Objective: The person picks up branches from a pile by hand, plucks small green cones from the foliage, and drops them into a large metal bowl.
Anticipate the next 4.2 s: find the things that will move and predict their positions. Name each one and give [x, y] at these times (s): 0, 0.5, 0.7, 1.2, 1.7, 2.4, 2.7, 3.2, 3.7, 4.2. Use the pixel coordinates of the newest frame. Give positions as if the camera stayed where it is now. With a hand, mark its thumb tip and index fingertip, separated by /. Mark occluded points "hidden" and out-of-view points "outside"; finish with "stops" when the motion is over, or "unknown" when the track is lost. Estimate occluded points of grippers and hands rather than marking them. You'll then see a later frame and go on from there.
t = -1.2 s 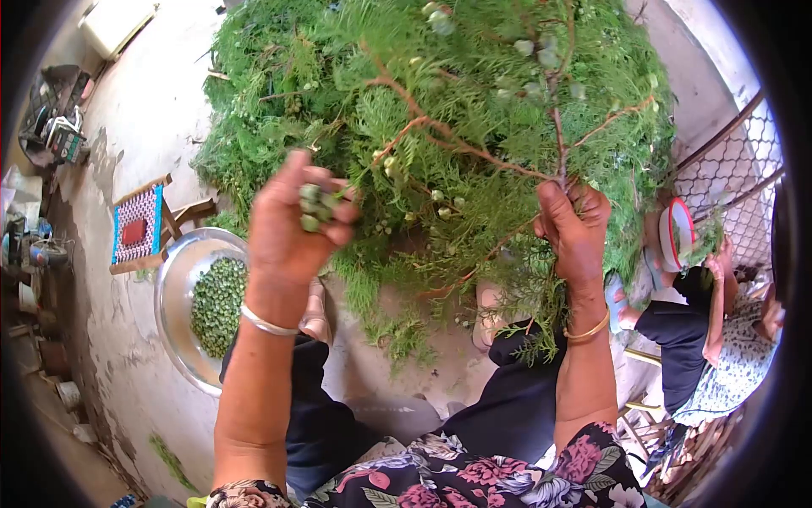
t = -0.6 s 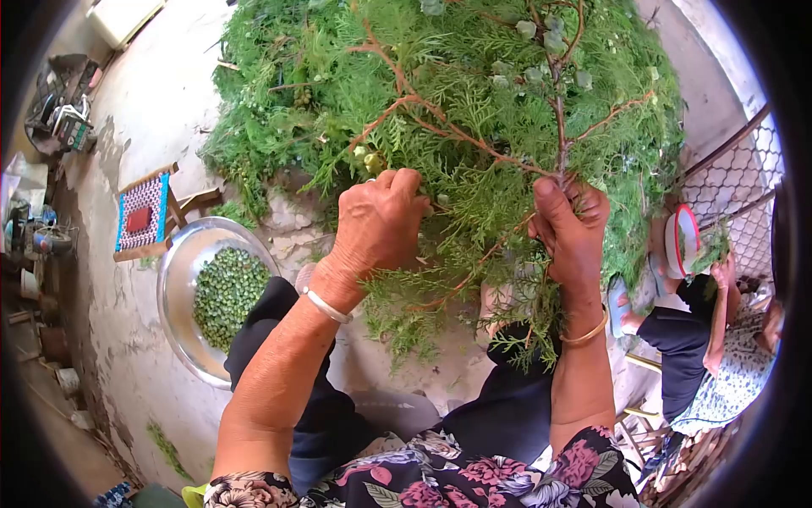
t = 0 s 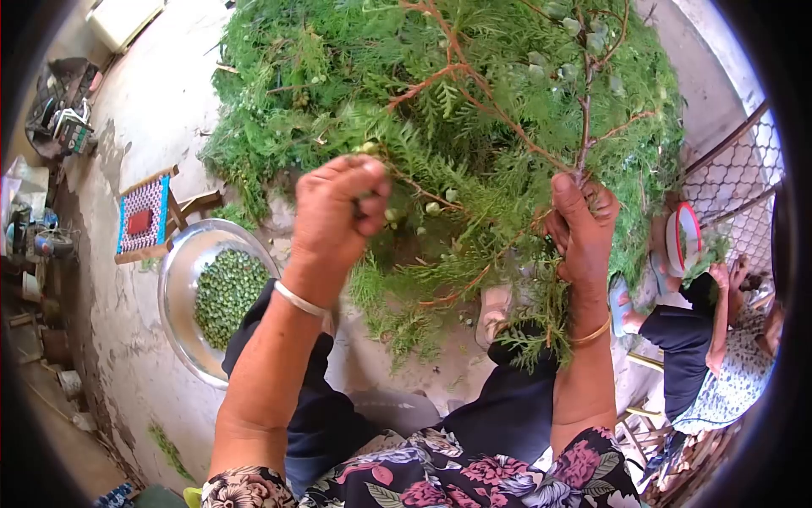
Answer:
leafy cypress branch with reddish stem: [533, 142] [525, 142] [477, 173] [500, 159] [561, 141] [494, 166] [505, 154] [526, 169] [548, 182] [589, 179]
handful of small green cones: hidden hidden hidden hidden hidden hidden hidden hidden [406, 209] [445, 263]
left hand: [371, 166]/[377, 165] [437, 200]/[425, 200] [436, 201]/[428, 200] [213, 173]/[215, 186] [169, 284]/[161, 295] [432, 221]/[412, 215] [418, 223]/[411, 203] [437, 199]/[432, 184] [425, 174]/[429, 171] [461, 222]/[466, 243]
right hand: [561, 179]/[565, 207] [558, 177]/[558, 197] [553, 177]/[552, 187] [583, 174]/[562, 176] [600, 171]/[596, 200] [519, 184]/[523, 204] [523, 172]/[524, 193] [577, 147]/[572, 186] [602, 151]/[580, 164] [622, 156]/[610, 163]

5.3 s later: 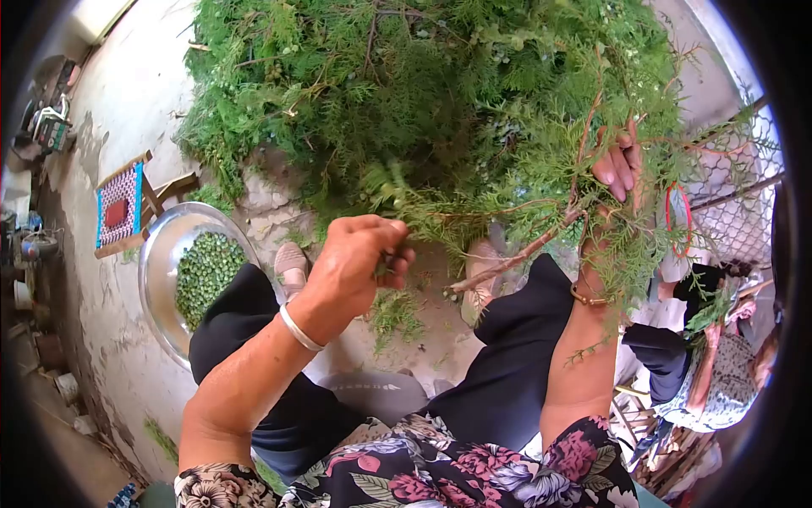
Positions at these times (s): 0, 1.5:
handful of small green cones: [384, 263] [303, 206]
left hand: [410, 234]/[414, 245] [315, 157]/[323, 176]
right hand: [635, 125]/[632, 146] [650, 141]/[642, 152]

